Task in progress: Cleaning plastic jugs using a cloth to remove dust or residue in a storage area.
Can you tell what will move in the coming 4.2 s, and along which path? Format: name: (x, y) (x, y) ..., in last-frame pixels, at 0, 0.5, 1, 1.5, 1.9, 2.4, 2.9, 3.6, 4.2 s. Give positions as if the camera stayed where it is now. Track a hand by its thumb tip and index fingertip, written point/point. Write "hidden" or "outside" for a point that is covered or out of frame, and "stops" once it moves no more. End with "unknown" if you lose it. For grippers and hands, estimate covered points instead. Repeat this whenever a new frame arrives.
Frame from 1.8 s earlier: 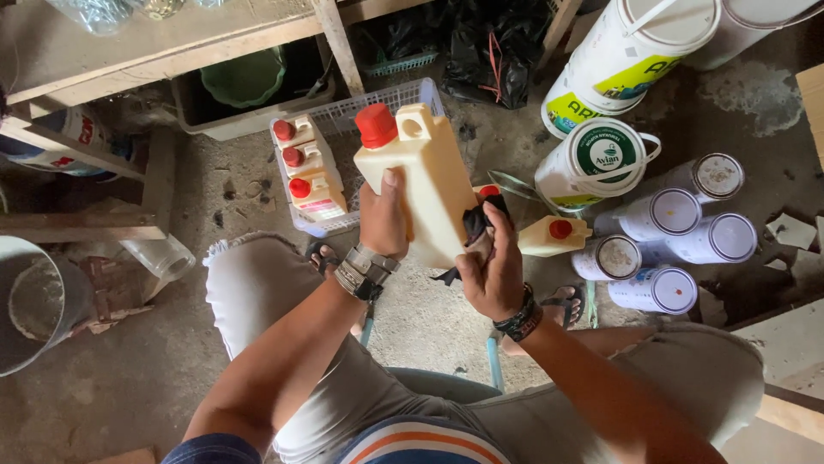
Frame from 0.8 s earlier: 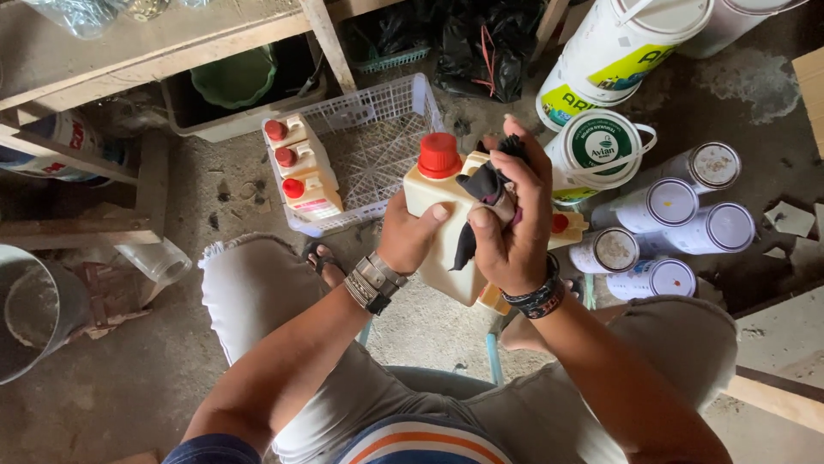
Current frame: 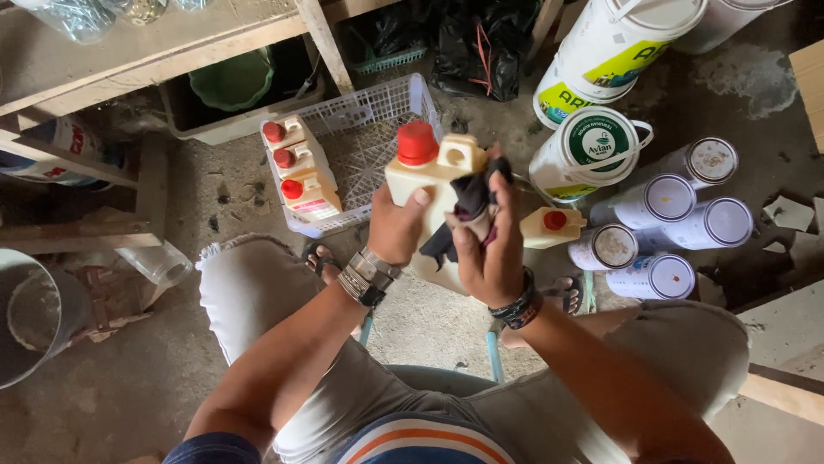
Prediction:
cream plastic HCL jug with red cap: (435, 204) (403, 180) (427, 197) (440, 212) (445, 216) (437, 210) (399, 181) (409, 184) (412, 199)
black and maroon cloth: (469, 210) (453, 242) (455, 229) (471, 216) (494, 192) (476, 230) (457, 242) (457, 219) (470, 274)
left hand: (445, 180)/(442, 180) (374, 153)/(395, 164) (428, 176)/(431, 173) (444, 196)/(443, 182) (455, 214)/(443, 178) (438, 204)/(430, 181) (359, 155)/(375, 159) (402, 175)/(401, 174) (405, 206)/(399, 165)
right hand: (457, 226)/(492, 175) (444, 261)/(468, 216) (439, 242)/(478, 191) (462, 214)/(491, 171) (497, 190)/(512, 149) (491, 193)/(491, 165) (456, 252)/(474, 215) (466, 220)/(481, 177) (476, 213)/(450, 211)

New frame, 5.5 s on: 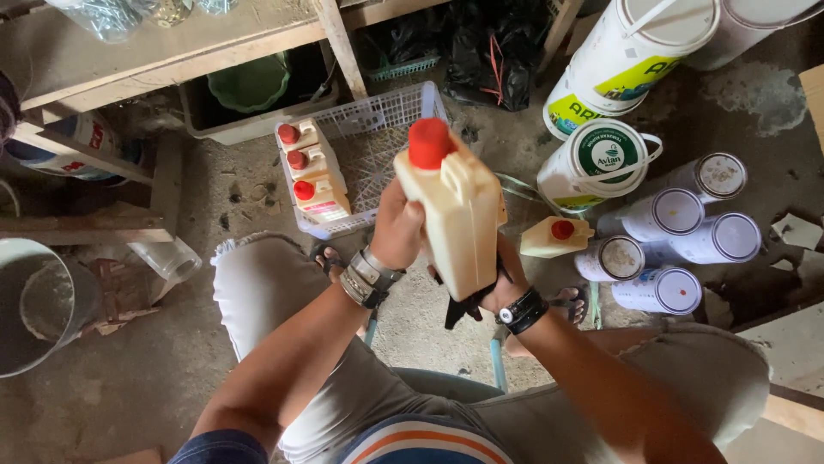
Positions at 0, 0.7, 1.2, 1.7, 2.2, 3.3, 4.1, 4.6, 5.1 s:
cream plastic HCL jug with red cap: (453, 210) (436, 199) (457, 216) (468, 227) (441, 207) (436, 196) (421, 183) (401, 179) (423, 195)
black and maroon cloth: (470, 296) (483, 251) (500, 200) (512, 187) (477, 243) (453, 244) (450, 231) (459, 246) (475, 252)
left hand: (415, 202)/(449, 170) (431, 226)/(419, 143) (451, 245)/(451, 163) (470, 250)/(480, 172) (428, 202)/(452, 172) (421, 189)/(446, 173) (419, 177)/(410, 134) (378, 163)/(383, 142) (418, 198)/(411, 146)
right hand: (469, 205)/(437, 212) (492, 189)/(479, 197) (512, 186)/(518, 155) (534, 187)/(535, 145) (477, 263)/(490, 219) (446, 253)/(463, 218) (443, 247)/(454, 212) (463, 255)/(477, 214) (486, 222)/(476, 205)

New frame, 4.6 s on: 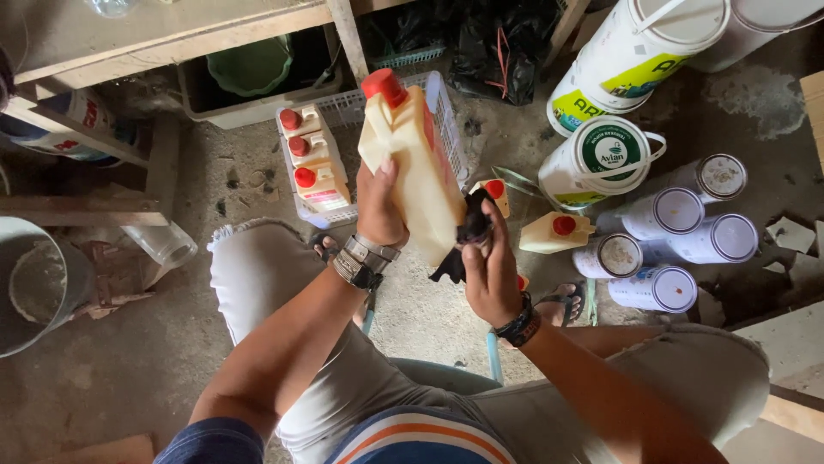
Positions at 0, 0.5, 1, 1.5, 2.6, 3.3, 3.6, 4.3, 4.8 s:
cream plastic HCL jug with red cap: (412, 168) (436, 184) (427, 171) (438, 181) (434, 185) (461, 180) (456, 178) (441, 174) (457, 186)
black and maroon cloth: (466, 238) (480, 246) (470, 267) (484, 251) (487, 249) (494, 242) (495, 239) (502, 230) (507, 225)
left hand: (390, 150)/(395, 130) (433, 186)/(425, 134) (431, 191)/(392, 111) (442, 195)/(417, 118) (413, 181)/(426, 133) (486, 217)/(449, 138) (493, 209)/(432, 148) (476, 185)/(422, 147) (487, 198)/(438, 157)
right hand: (470, 248)/(486, 207) (492, 216)/(482, 199) (468, 271)/(478, 257) (481, 222)/(489, 185) (489, 194)/(466, 198) (490, 201)/(468, 206) (489, 199)/(466, 203) (511, 192)/(489, 197) (517, 189)/(501, 192)

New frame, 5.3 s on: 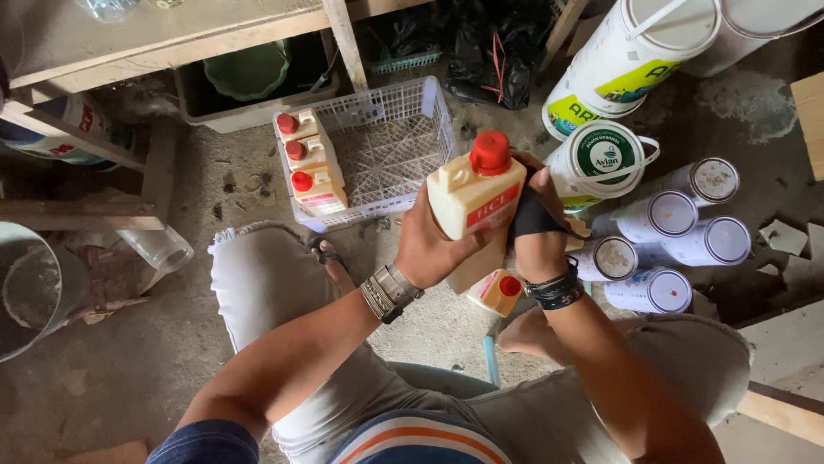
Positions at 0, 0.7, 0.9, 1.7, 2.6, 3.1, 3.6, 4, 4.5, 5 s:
black and maroon cloth: (530, 213) (530, 218) (516, 225) (528, 219) (521, 200) (525, 196) (530, 170) (515, 187) stops
left hand: (496, 230)/(456, 183) (497, 232)/(463, 179) (487, 225)/(453, 178) (487, 232)/(457, 183) (495, 221)/(469, 190) (487, 215)/(467, 178) (495, 209)/(464, 181) (497, 213)/(461, 177) (489, 213)/(471, 178) (487, 218)/(460, 173)
right hand: (548, 169)/(522, 152) (538, 172)/(513, 159) (517, 189)/(501, 191) (538, 168)/(524, 152) (519, 189)/(535, 156) (522, 213)/(552, 170) (532, 163)/(549, 136) (505, 184)/(525, 156) (496, 185)/(513, 163) (505, 186)/(516, 161)

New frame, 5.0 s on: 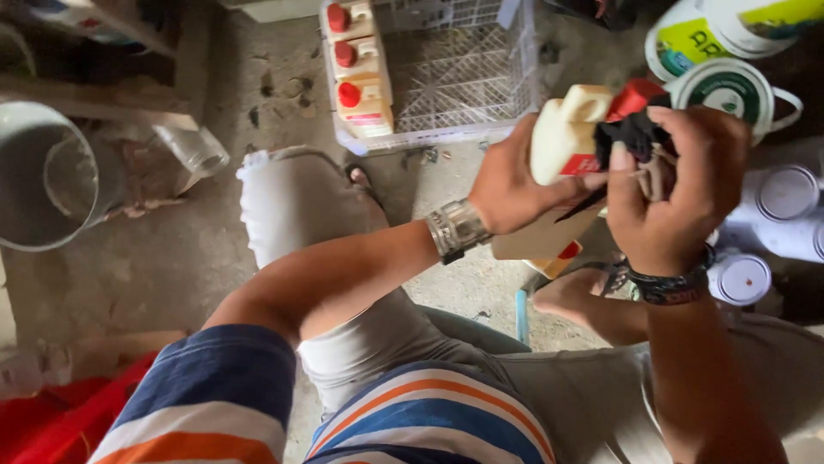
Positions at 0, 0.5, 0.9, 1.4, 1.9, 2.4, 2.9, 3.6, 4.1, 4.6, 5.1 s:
cream plastic HCL jug with red cap: (570, 168) (581, 181) (583, 165) (559, 133) (577, 155) (584, 185) (555, 159) (521, 152) (520, 145) (553, 166) (558, 154)
black and maroon cloth: (637, 148) (678, 127) (617, 215) (554, 261) (630, 171) (657, 131) (666, 129) (602, 136) (610, 130) (609, 165) (613, 117)
left hand: (587, 184)/(554, 115) (588, 189)/(574, 125) (595, 172)/(582, 126) (577, 115)/(558, 87) (589, 162)/(574, 109) (591, 196)/(590, 133) (551, 171)/(566, 121) (501, 162)/(517, 116) (516, 175)/(515, 112) (551, 155)/(564, 119) (568, 143)/(559, 109)
right hand: (630, 147)/(656, 114) (680, 146)/(682, 104) (641, 132)/(602, 125) (598, 157)/(565, 153) (654, 139)/(638, 113) (705, 108)/(682, 85) (717, 375)/(708, 278) (657, 405)/(632, 327) (645, 222)/(676, 173) (593, 129)/(577, 111) (649, 122)/(669, 73)

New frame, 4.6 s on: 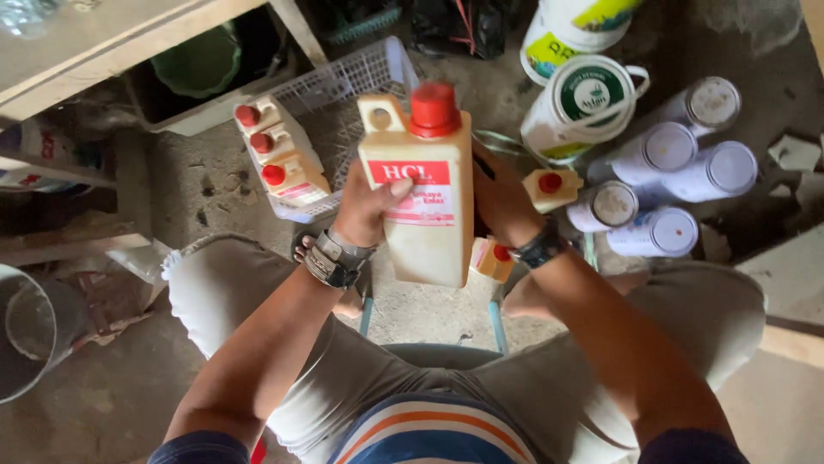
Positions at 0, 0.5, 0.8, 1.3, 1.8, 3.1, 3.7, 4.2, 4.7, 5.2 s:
cream plastic HCL jug with red cap: (422, 189) (425, 179) (404, 163) (406, 166) (428, 170) (421, 181) (423, 175) (434, 185) (427, 180) (429, 175)
black and maroon cloth: (480, 174) (458, 139) (464, 183) (460, 255) (459, 250) (471, 261) (476, 225) (481, 144) (466, 217) (484, 180)
left hand: (413, 182)/(420, 151) (426, 169)/(416, 145) (412, 155)/(392, 135) (411, 177)/(387, 132) (439, 201)/(410, 132) (443, 220)/(403, 146) (453, 202)/(403, 134) (468, 212)/(426, 141) (453, 213)/(410, 137) (460, 208)/(416, 136)
right hand: (451, 151)/(444, 139) (482, 136)/(484, 96) (471, 174)/(460, 159) (453, 179)/(418, 201) (472, 168)/(432, 181) (456, 159)/(409, 216) (476, 172)/(470, 200) (487, 149)/(469, 115) (449, 197)/(435, 181) (465, 190)/(457, 157)

